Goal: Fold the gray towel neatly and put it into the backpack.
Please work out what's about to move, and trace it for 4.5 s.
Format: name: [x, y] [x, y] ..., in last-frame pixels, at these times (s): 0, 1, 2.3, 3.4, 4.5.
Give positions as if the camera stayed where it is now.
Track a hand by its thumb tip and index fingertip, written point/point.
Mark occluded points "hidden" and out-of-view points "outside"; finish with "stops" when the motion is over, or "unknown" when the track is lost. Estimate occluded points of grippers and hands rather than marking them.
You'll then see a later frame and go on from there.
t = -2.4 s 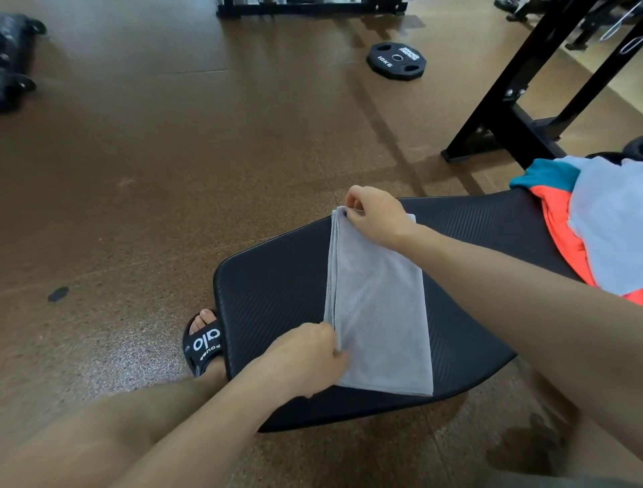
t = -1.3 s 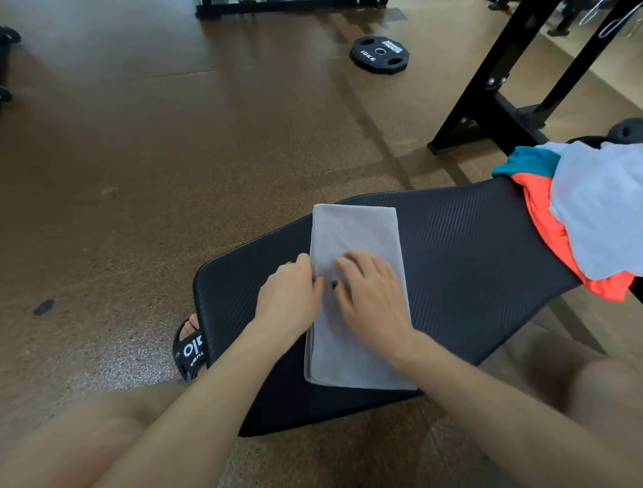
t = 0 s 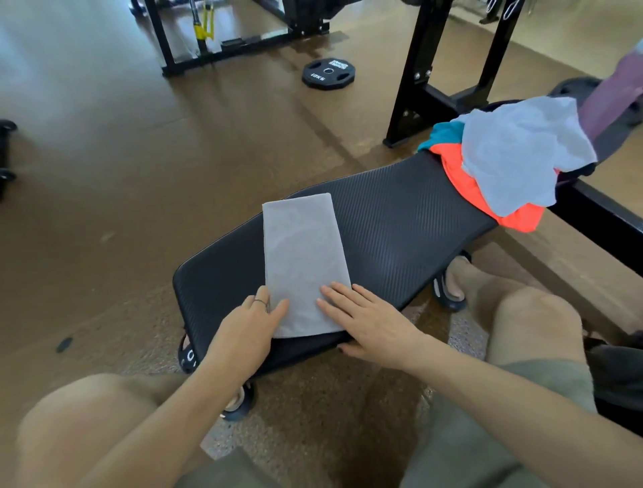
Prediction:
gray towel: [304, 264] [311, 281] [308, 270] [306, 262] [302, 264]
left hand: [260, 332]/[277, 308] [272, 370]/[288, 355] [286, 297]/[280, 311] [292, 316]/[293, 296] [279, 295]/[288, 281]
right hand: [338, 345]/[321, 296] [354, 342]/[336, 325] [345, 279]/[354, 290] [342, 283]/[339, 277] [330, 259]/[340, 263]

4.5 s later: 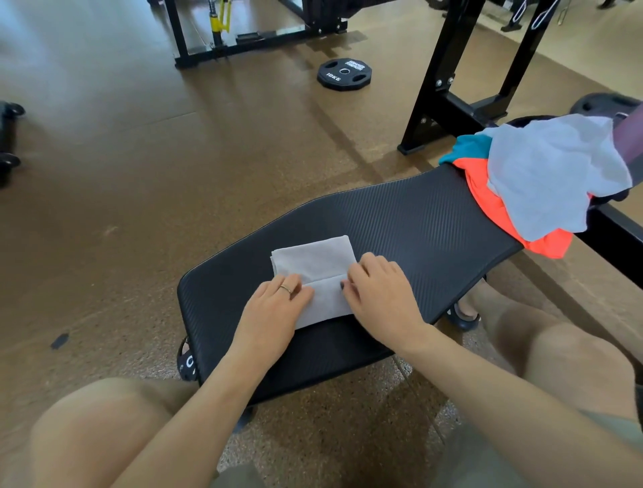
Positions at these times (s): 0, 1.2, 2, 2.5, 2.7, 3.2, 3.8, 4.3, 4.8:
gray towel: [316, 282] [327, 328] [619, 401] outside outside outside outside outside outside
left hand: [289, 312]/[300, 299] [323, 323]/[316, 310] [607, 404]/[620, 381] outside outside outside outside outside outside
right hand: [347, 279]/[357, 285] [346, 293]/[365, 299] [632, 396]/[609, 373] outside outside outside outside outside outside

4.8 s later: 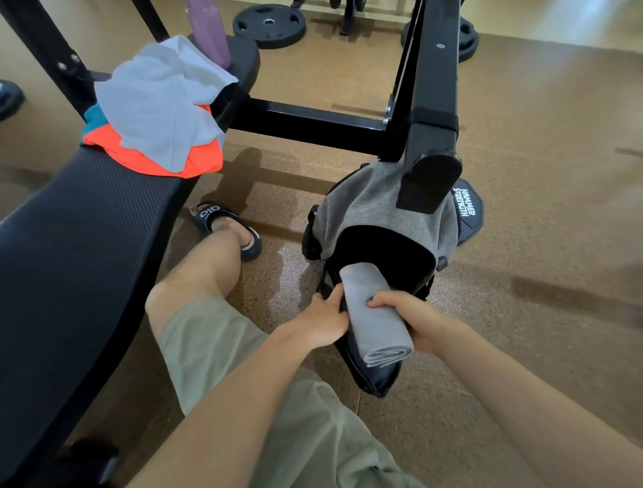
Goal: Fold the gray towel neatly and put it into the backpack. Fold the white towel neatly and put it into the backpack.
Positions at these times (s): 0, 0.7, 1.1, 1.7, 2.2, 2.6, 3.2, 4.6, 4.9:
gray towel: [374, 314] [349, 275] hidden hidden hidden hidden hidden hidden hidden
white towel: [162, 100] [162, 100] [162, 100] [162, 100] [160, 100] [115, 96] [23, 345] outside [2, 393]
gray and black backpack: [382, 254] [379, 254] [376, 254] outside stops
left hand: [347, 307]/[350, 279] [300, 316]/[305, 305] [292, 297]/[294, 294] [171, 207]/[171, 201] [139, 204]/[135, 188] [56, 176]/[79, 191] outside outside outside
right hand: [365, 307]/[358, 312] [361, 291]/[352, 262] [346, 291]/[338, 273] [200, 189]/[197, 174] [177, 141]/[182, 135] [69, 145]/[68, 144] [15, 310]/outside [2, 337]/outside outside

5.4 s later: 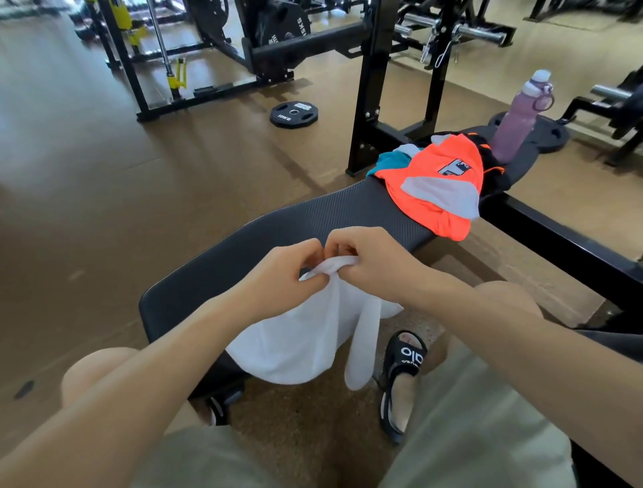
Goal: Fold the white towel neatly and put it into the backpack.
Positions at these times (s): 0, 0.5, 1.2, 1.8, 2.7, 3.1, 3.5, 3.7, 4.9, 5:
white towel: [313, 324] [315, 306] [316, 333] [332, 288] [353, 273] [357, 268] [345, 273] [346, 278] [286, 326] [290, 328]
left hand: [330, 274]/[327, 270] [308, 251]/[298, 255] [340, 266]/[334, 260] [285, 281]/[279, 281] [365, 297]/[337, 248] [332, 282]/[323, 263] [317, 255]/[316, 259] [274, 267]/[275, 271] [282, 253]/[253, 270] [290, 254]/[269, 277]
right hand: [333, 265]/[332, 267] [346, 258]/[346, 256] [332, 240]/[329, 240] [398, 190]/[397, 186] [380, 191]/[372, 182] [391, 184]/[390, 173] [376, 196]/[375, 186] [415, 187]/[410, 180] [311, 259]/[303, 257] [301, 263]/[288, 243]

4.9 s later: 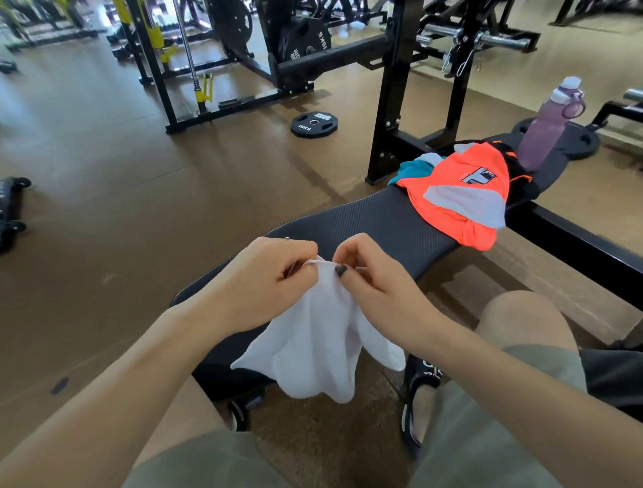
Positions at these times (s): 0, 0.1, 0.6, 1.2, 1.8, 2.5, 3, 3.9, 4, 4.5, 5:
white towel: [320, 332] [324, 333] [341, 327] [353, 309] [343, 285] [332, 282] [325, 270] [324, 252] [314, 252] [273, 184] [301, 291]
left hand: [312, 261]/[286, 276] [320, 262]/[300, 284] [323, 267]/[325, 271] [325, 302]/[309, 315] [263, 291]/[254, 303] [237, 258]/[222, 271] [219, 230]/[213, 235] [207, 218]/[219, 211] [202, 212]/[213, 209] [174, 197]/[178, 195] [247, 353]/[250, 354]
right hand: [339, 267]/[332, 265] [331, 270]/[318, 251] [338, 261]/[329, 260] [357, 224]/[350, 225] [429, 182]/[419, 182] [440, 199]/[424, 193] [433, 200]/[420, 194] [416, 171]/[408, 170] [405, 175]/[398, 176] [365, 149]/[359, 150] [387, 323]/[386, 324]

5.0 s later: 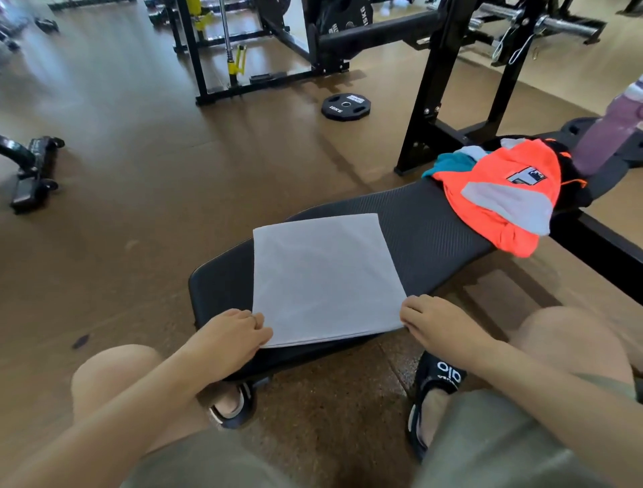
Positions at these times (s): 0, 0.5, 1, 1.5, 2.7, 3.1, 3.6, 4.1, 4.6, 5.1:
white towel: [323, 280] [324, 277] [323, 279] [325, 280] [326, 284] [326, 283] [326, 280] [325, 283] [324, 272] [319, 246]
left hand: [263, 337]/[265, 338] [320, 336]/[317, 310] [273, 357]/[279, 346] [259, 340]/[261, 335] [262, 347]/[249, 329] [265, 334]/[262, 331] [259, 328]/[255, 336] [257, 334]/[249, 343] [243, 305]/[248, 304] [223, 232]/[225, 243]
right hand: [410, 324]/[409, 324] [364, 328]/[355, 302] [388, 330]/[384, 326] [412, 311]/[403, 308] [403, 326]/[410, 320] [406, 325]/[407, 321] [408, 318]/[409, 322] [405, 320]/[408, 328] [409, 298]/[407, 299] [425, 219]/[428, 225]

